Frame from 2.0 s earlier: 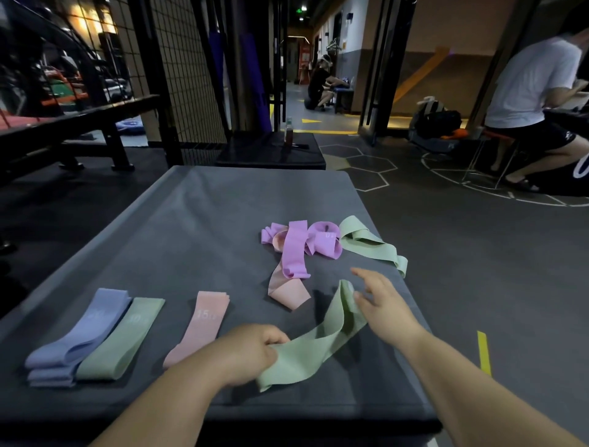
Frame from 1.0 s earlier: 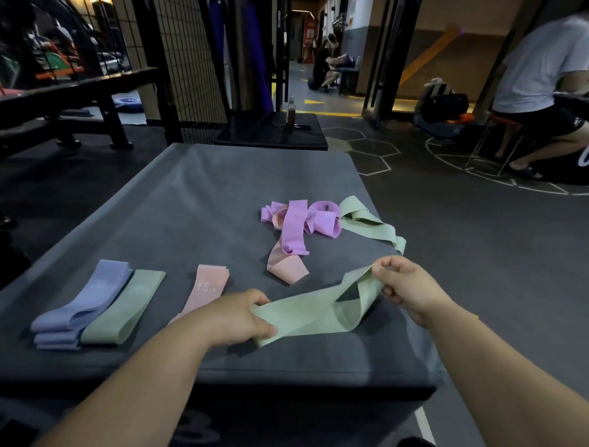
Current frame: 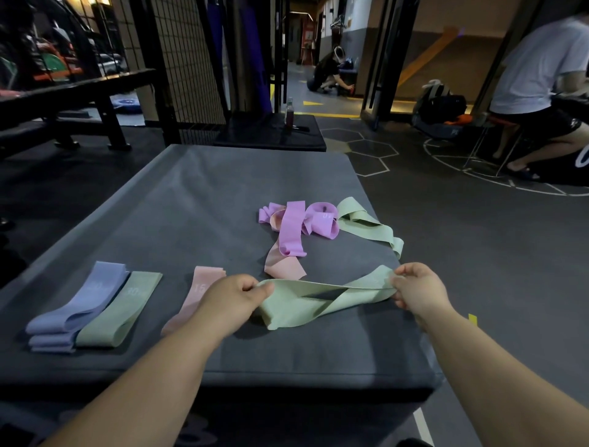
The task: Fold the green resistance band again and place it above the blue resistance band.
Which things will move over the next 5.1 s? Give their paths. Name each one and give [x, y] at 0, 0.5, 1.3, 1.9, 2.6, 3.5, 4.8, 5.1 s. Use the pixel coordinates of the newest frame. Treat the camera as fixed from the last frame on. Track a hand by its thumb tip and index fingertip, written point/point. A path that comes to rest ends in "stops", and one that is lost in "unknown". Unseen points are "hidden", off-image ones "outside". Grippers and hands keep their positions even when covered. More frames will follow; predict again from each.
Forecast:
green resistance band: [325, 298] [330, 306] [327, 298] [331, 310] [325, 320] [327, 321] [369, 314] [371, 316]
left hand: [270, 282]/[255, 302] [270, 299]/[262, 309] [250, 300]/[263, 291] [258, 309]/[261, 300] [252, 299]/[245, 303] [268, 303]/[271, 291] [342, 330]/[338, 281] [345, 332]/[339, 284]
right hand: [393, 278]/[395, 275] [400, 280]/[392, 277] [408, 286]/[394, 287] [405, 312]/[393, 297] [401, 302]/[406, 308] [335, 339]/[318, 304] [398, 302]/[400, 299] [406, 307]/[409, 304]

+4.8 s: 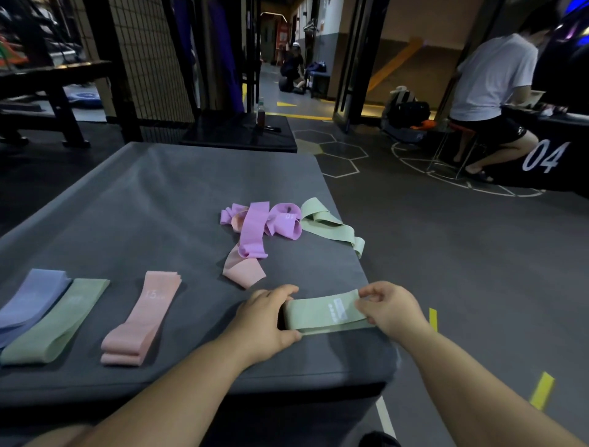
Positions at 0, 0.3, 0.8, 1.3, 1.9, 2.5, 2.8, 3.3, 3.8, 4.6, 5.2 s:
green resistance band: [327, 313] [329, 315] [332, 317] [333, 317] [331, 318] [331, 316] [312, 294] [300, 320] [304, 321] [300, 321] [297, 323]
left hand: [300, 330]/[297, 281] [303, 332]/[298, 285] [303, 336]/[297, 302] [304, 317]/[295, 315] [295, 320]/[295, 298] [292, 316]/[290, 312] [276, 300]/[277, 286] [254, 332]/[268, 323] [277, 320]/[283, 308] [291, 345]/[293, 298] [289, 352]/[289, 298]
right hand: [355, 300]/[357, 298] [363, 305]/[365, 302] [368, 308]/[368, 304] [366, 309]/[368, 306] [365, 308]/[370, 307] [367, 309]/[363, 303] [349, 300]/[352, 290] [335, 317]/[342, 306] [339, 317]/[314, 285] [315, 344]/[312, 293] [315, 346]/[313, 293]

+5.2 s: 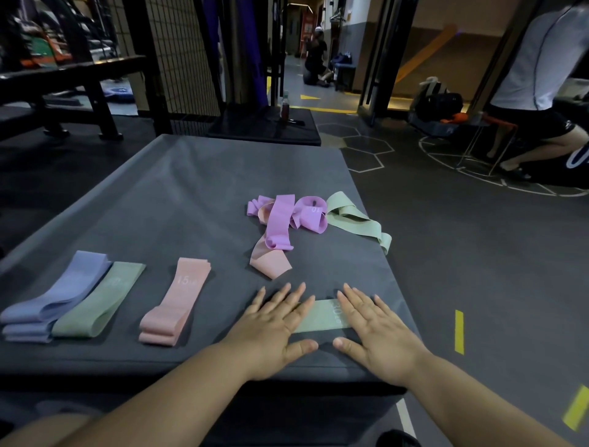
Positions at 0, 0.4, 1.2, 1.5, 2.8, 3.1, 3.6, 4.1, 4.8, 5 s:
green resistance band: [323, 315] [324, 315] [323, 315] [324, 314] [243, 292] [145, 277] [54, 287] [60, 293] [73, 292] [70, 295]
left hand: [315, 344]/[314, 290] [304, 313]/[312, 291] [283, 305]/[285, 293] [281, 307]/[289, 304] [217, 305]/[205, 294] [132, 304]/[114, 305] [62, 319]/[17, 324] [66, 323]/[29, 332] [68, 312]/[94, 289] [66, 313]/[90, 288]
right hand: [341, 339]/[339, 287] [354, 318]/[338, 289] [365, 311]/[373, 315] [365, 315]/[372, 323] [290, 274]/[297, 273] [217, 255]/[217, 248] [132, 249]/[125, 247] [139, 255]/[129, 254] [137, 255]/[133, 253] [133, 261]/[128, 246]

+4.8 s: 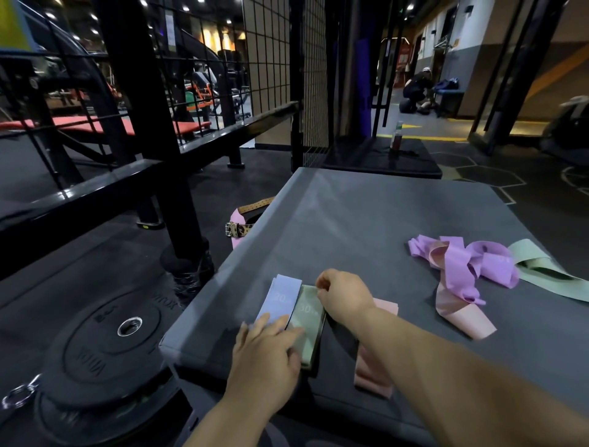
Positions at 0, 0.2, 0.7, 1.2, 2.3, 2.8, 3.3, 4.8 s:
left hand: [292, 339]/[305, 318] [291, 339]/[301, 316] [298, 348]/[298, 315] [301, 354]/[296, 312] [302, 345]/[287, 308] [300, 354]/[283, 330] [297, 370]/[279, 356] [478, 332]/[464, 301]
right hand: [326, 288]/[318, 284] [322, 293]/[313, 277] [305, 308]/[306, 281] [297, 312]/[295, 281] [296, 311]/[286, 282] [296, 312]/[285, 285] [296, 313]/[286, 286] [505, 339]/[489, 317]

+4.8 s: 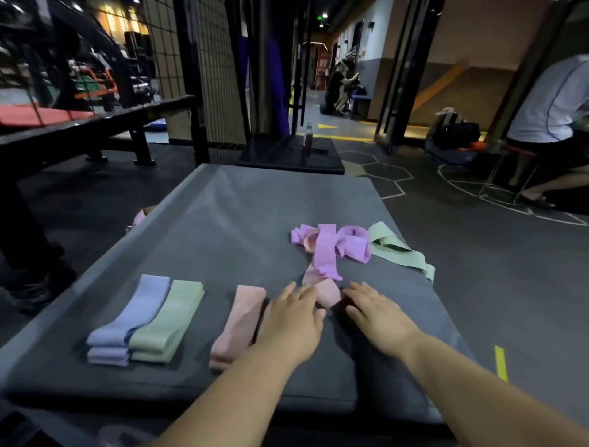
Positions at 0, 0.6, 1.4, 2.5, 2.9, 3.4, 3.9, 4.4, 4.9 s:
green resistance band: [399, 252] [399, 252] [384, 254] [374, 350] [382, 352] [372, 325] [367, 327] [366, 332] [365, 332]
left hand: [320, 302]/[315, 277] [371, 258]/[361, 239] [371, 253]/[361, 244] [346, 328]/[330, 307] [360, 317]/[352, 316] [327, 301]/[327, 289] [335, 318]/[314, 301] [338, 319]/[317, 327] [339, 324]/[327, 330]
right hand: [347, 305]/[342, 289] [394, 252]/[401, 232] [388, 239]/[391, 239] [398, 308]/[386, 296] [424, 328]/[424, 336] [436, 302]/[424, 299] [428, 302]/[418, 303] [403, 316]/[424, 325] [408, 320]/[404, 317]

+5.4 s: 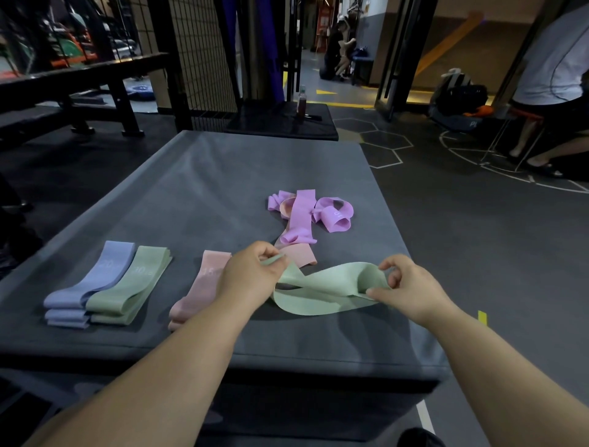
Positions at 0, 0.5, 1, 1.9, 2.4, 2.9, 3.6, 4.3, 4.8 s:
green resistance band: [328, 288] [327, 300] [322, 303] [323, 294] [317, 307] [317, 305] [335, 288] [338, 297] [340, 306]
left hand: [286, 254]/[279, 260] [280, 252]/[268, 260] [277, 247]/[261, 255] [285, 252]/[274, 260] [280, 248]/[276, 259] [264, 259]/[280, 257] [276, 258]/[286, 261] [265, 289]/[275, 279] [251, 295]/[273, 287]
right hand: [367, 291]/[379, 273] [359, 288]/[372, 291] [349, 315]/[360, 306] [367, 274]/[374, 276] [375, 289]/[367, 288] [371, 286]/[378, 272] [414, 273]/[409, 263] [423, 288]/[408, 277] [424, 295]/[405, 289]

